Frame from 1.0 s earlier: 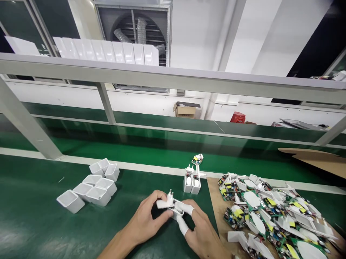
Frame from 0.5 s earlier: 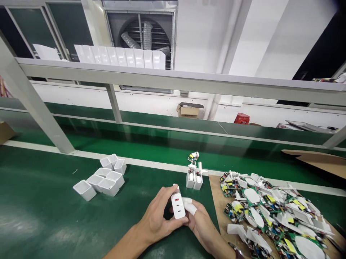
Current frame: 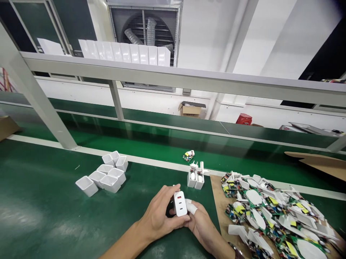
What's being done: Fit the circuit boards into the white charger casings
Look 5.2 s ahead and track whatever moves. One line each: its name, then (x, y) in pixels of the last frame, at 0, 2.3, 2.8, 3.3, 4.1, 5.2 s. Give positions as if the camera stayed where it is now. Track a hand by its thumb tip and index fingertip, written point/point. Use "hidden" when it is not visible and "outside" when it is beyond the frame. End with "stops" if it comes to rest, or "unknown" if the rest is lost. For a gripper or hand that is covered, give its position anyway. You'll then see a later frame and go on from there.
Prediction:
white charger with fitted board: (181, 204) hidden hidden (185, 179) stops
white charger casing: (110, 183) (110, 183) (124, 187) (161, 191) (169, 209) (170, 200)
circuit board with plug cap: hidden hidden hidden hidden (186, 193) (181, 198)
left hand: (187, 215)/(181, 186) (124, 194)/(123, 183) (122, 201)/(125, 197) (164, 210)/(169, 177) (170, 234)/(175, 196) (170, 203)/(176, 190)

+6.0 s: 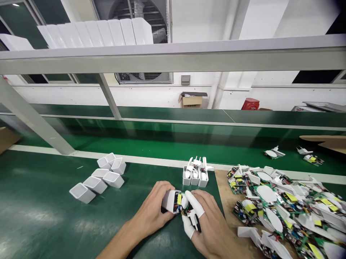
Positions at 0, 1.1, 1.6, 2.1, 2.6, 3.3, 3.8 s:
white charger casing: (171, 201) (171, 202) (175, 206) (175, 208) (173, 207) (177, 207) (177, 213)
circuit board with plug cap: (182, 202) (181, 203) (181, 206) (174, 200) (173, 204) (187, 196) (184, 205)
left hand: (171, 207)/(175, 192) (174, 207)/(176, 193) (178, 215)/(181, 195) (174, 205)/(176, 182) (172, 201)/(177, 186) (182, 226)/(171, 181) (180, 217)/(176, 191)
right hand: (195, 214)/(187, 193) (198, 218)/(185, 194) (187, 219)/(185, 194) (185, 214)/(174, 203) (187, 212)/(176, 205) (184, 207)/(178, 197) (186, 204)/(176, 201)

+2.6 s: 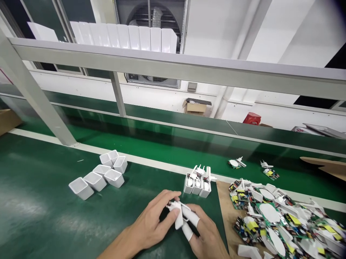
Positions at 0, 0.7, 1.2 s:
circuit board with plug cap: (176, 211) (191, 204) (189, 214)
left hand: (176, 208)/(182, 193) (185, 236)/(178, 187) (183, 226)/(184, 199)
right hand: (189, 221)/(180, 212) (188, 215)/(181, 204) (191, 213)/(179, 208)

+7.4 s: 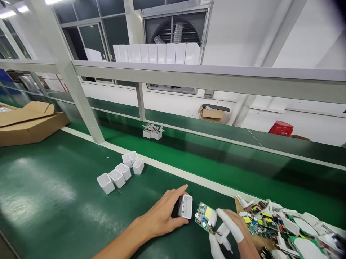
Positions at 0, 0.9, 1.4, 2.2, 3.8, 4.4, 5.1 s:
white charger casing: (185, 206) (190, 215) (190, 216) (196, 222) (198, 225) (200, 214) (211, 196)
circuit board with plug cap: (206, 217) (202, 221) (204, 222) (194, 217) (193, 209) (210, 205) (213, 189)
left hand: (185, 223)/(188, 187) (187, 221)/(200, 195) (188, 223)/(200, 195) (188, 226)/(196, 192) (196, 220)/(192, 188) (199, 227)/(200, 198) (208, 223)/(201, 185)
right hand: (221, 235)/(218, 213) (219, 240)/(214, 213) (221, 239)/(215, 212) (204, 235)/(197, 217) (204, 230)/(197, 216) (211, 223)/(206, 206) unknown

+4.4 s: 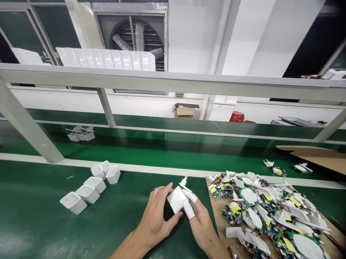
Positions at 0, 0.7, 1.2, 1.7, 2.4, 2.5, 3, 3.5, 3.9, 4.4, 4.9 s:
white charger casing: (177, 200) (187, 184) stops
circuit board with plug cap: (183, 189) (188, 177) stops
white charger casing: (113, 174) (113, 174) (115, 178) (163, 199) (165, 204) (167, 204) (168, 216) (167, 208) stops
circuit board with plug cap: hidden hidden hidden (180, 228) (179, 206) (178, 205) (183, 199) (176, 205) stops
left hand: (176, 210)/(173, 185) (184, 205)/(177, 176) (115, 191)/(118, 184) (165, 214)/(166, 203) (163, 217)/(164, 184) (163, 216)/(165, 184) (169, 246)/(171, 192) (164, 214)/(170, 196) stops

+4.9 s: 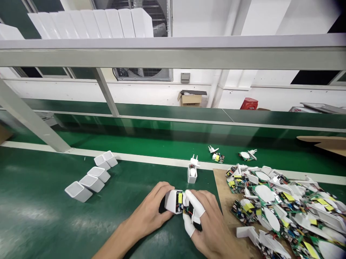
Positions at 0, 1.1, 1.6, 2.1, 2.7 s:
white charger casing: (173, 201) (175, 201) (174, 204) (172, 206) (177, 207)
circuit board with plug cap: (182, 201) (184, 202) (158, 213) (168, 207) (167, 201)
left hand: (166, 208)/(176, 192) (169, 208)/(177, 191) (170, 235)/(178, 195) (178, 239)/(168, 180) (168, 201)/(166, 203)

